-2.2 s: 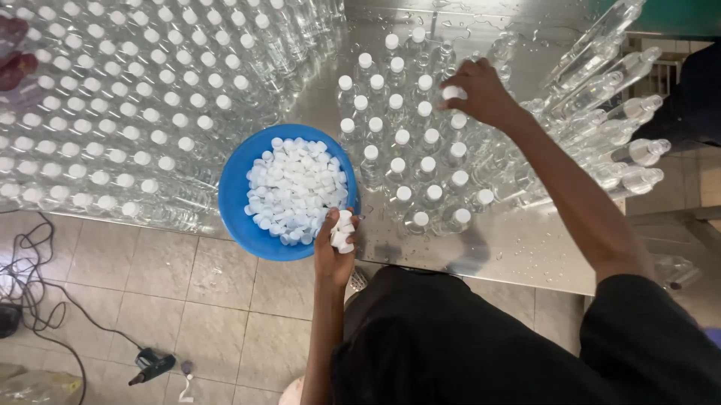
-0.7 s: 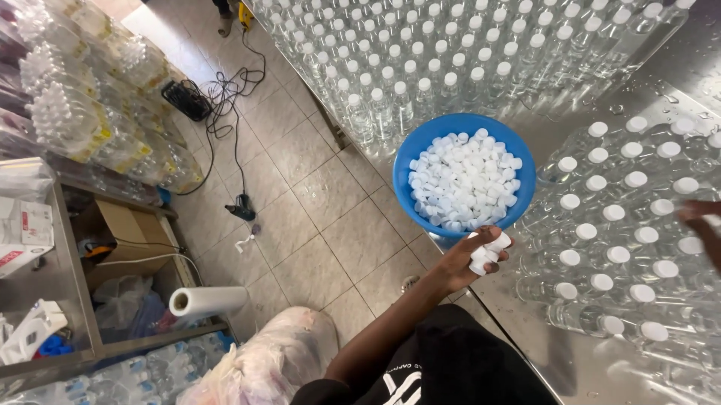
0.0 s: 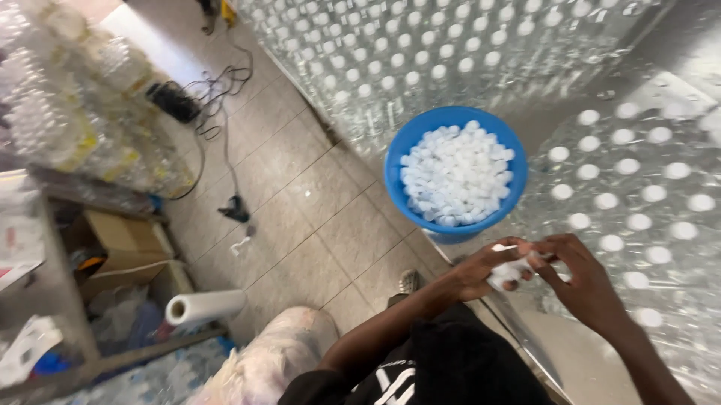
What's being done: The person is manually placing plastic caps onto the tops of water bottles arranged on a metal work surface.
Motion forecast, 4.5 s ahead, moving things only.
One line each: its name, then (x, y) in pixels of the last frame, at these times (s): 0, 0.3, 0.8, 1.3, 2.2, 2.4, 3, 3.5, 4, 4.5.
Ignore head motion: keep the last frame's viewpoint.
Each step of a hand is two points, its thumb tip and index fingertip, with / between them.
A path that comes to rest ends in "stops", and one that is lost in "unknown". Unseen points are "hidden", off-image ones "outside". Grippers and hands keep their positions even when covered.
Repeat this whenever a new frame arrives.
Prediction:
handful of white bottle caps: (508, 268) (480, 254) (445, 246) (469, 244) (496, 255) (492, 251) (402, 204) (371, 168) (426, 193) (441, 194)
white bottle cap: (534, 258) (668, 218) (717, 181) (710, 187) outside stops
white bottle cap: hidden hidden hidden hidden (554, 221) (617, 172) hidden hidden (680, 150) (712, 134)
left hand: (524, 252)/(532, 249) (490, 236)/(490, 235) (449, 229)/(448, 224) (475, 228)/(475, 223) (518, 240)/(529, 230) (511, 235)/(524, 224) (404, 186)/(413, 170) (372, 148)/(376, 135) (433, 170)/(437, 164) (458, 183)/(481, 166)
right hand: (538, 261)/(534, 250) (656, 227)/(668, 211) (699, 180)/(702, 176) (713, 180)/(701, 179) (532, 237)/(525, 220) (607, 189)/(608, 167) unknown

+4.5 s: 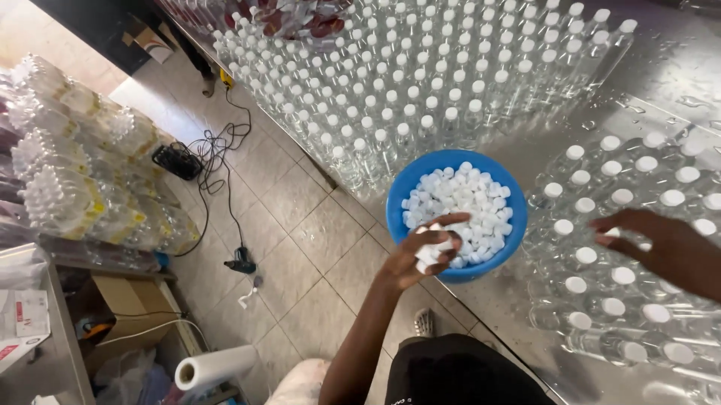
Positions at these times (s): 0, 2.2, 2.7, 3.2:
handful of white bottle caps: (433, 250) (423, 261) (434, 257) (436, 255)
left hand: (446, 238)/(468, 218) (430, 241)/(434, 234) (440, 238)/(445, 232) (435, 232)/(446, 228)

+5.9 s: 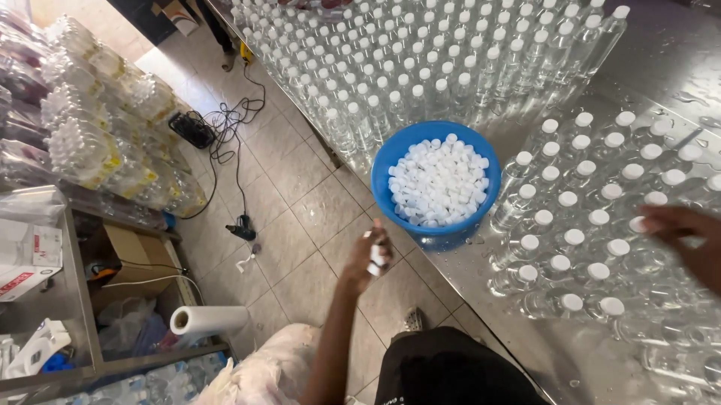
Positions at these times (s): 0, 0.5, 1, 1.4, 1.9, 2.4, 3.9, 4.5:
handful of white bottle caps: (376, 256) (472, 313) (386, 226) (405, 265) (421, 271) (422, 250) (329, 225) (330, 265)
white bottle cap: hidden (488, 297) outside (695, 205) (698, 207) (700, 207) (708, 208) (708, 208)
white bottle cap: hidden hidden hidden hidden hidden hidden (684, 260) (687, 232)
left hand: (383, 230)/(382, 239) (501, 278)/(492, 311) (393, 198)/(400, 194) (407, 238)/(413, 240) (422, 244)/(427, 248) (418, 217)/(431, 221) (322, 203)/(329, 179) (323, 241)/(324, 240)
right hand: (646, 228)/(639, 208) (490, 301)/(488, 295) (701, 215)/(717, 199) (675, 206)/(690, 196) (695, 200)/(684, 201) (699, 198)/(697, 199) (680, 270)/(683, 246) (681, 239)/(684, 223)

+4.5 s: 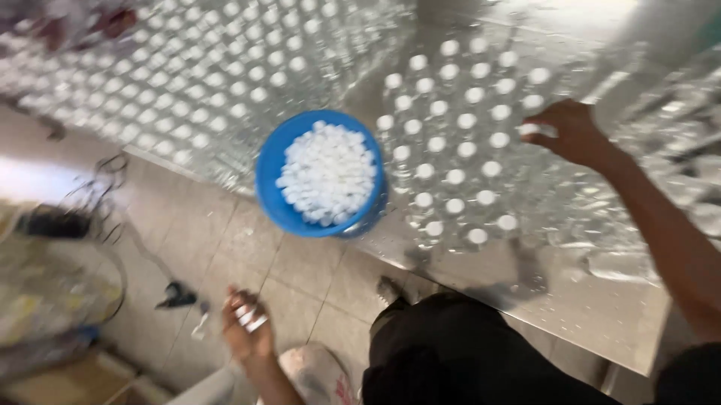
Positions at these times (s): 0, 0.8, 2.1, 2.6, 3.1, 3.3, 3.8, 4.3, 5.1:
handful of white bottle caps: (250, 318) (257, 262) (411, 282) (297, 288) (342, 290) (286, 274) (365, 278) hidden hidden
white bottle cap: hidden hidden (521, 180) (528, 155) (523, 159) (525, 159) (531, 161) stops
left hand: (230, 299)/(231, 299) (249, 246)/(240, 236) (418, 234)/(435, 234) (281, 257)/(289, 249) (332, 258)/(340, 242) (266, 261)/(262, 244) (355, 244)/(354, 215) (444, 254)/(427, 222) (446, 244)/(435, 222)
right hand: (525, 138)/(522, 122) (521, 122)/(515, 124) (519, 195)/(518, 172) (522, 155)/(523, 148) (518, 158)/(515, 155) (511, 170)/(511, 136) (522, 205)/(507, 182) (449, 288)/(439, 267) (536, 246)/(547, 217)

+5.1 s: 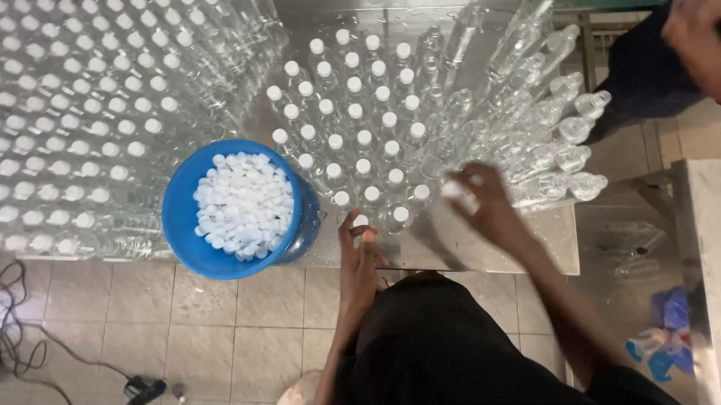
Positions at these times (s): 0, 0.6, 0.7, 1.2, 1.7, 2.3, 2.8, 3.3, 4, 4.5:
white bottle cap: (452, 190) (475, 152) (481, 158) (481, 142) hidden hidden hidden hidden (474, 166) (474, 166)
white bottle cap: hidden (255, 364) (252, 391) outside outside outside (331, 382) (366, 330) (424, 279) (449, 245)
left hand: (364, 230)/(353, 213) (216, 328)/(219, 305) (204, 363)/(208, 340) (232, 379)/(237, 356) outside (283, 382)/(295, 359) (293, 376)/(306, 344) outside/(229, 404) outside outside
right hand: (449, 202)/(448, 174) (479, 153)/(473, 149) (479, 151)/(473, 151) (480, 138)/(465, 138) (448, 186)/(450, 184) outside/(314, 394) (342, 365)/(328, 357) (368, 318)/(359, 308) (443, 244)/(409, 254) (468, 224)/(436, 220)

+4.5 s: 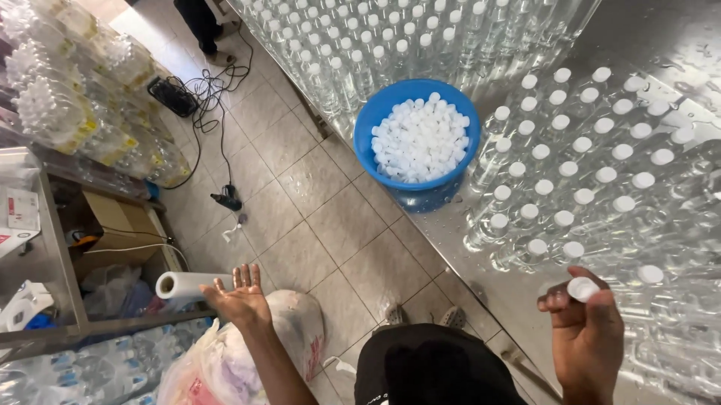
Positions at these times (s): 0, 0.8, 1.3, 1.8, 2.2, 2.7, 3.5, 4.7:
white bottle cap: (582, 289) outside (621, 243) (624, 249) (623, 243) (635, 242) stops
left hand: (202, 289)/(213, 283) (247, 256)/(260, 249) (283, 265)/(287, 264) (294, 232)/(313, 226) (309, 220)/(326, 215) (342, 258)/(337, 221) (257, 274)/(269, 263) (295, 239)/(311, 228)
right hand: (609, 297)/(573, 274) outside (612, 245)/(614, 233) (622, 241)/(613, 237) (620, 235)/(614, 235) (529, 282)/(520, 266) (530, 288)/(516, 280) (458, 286)/(451, 283)

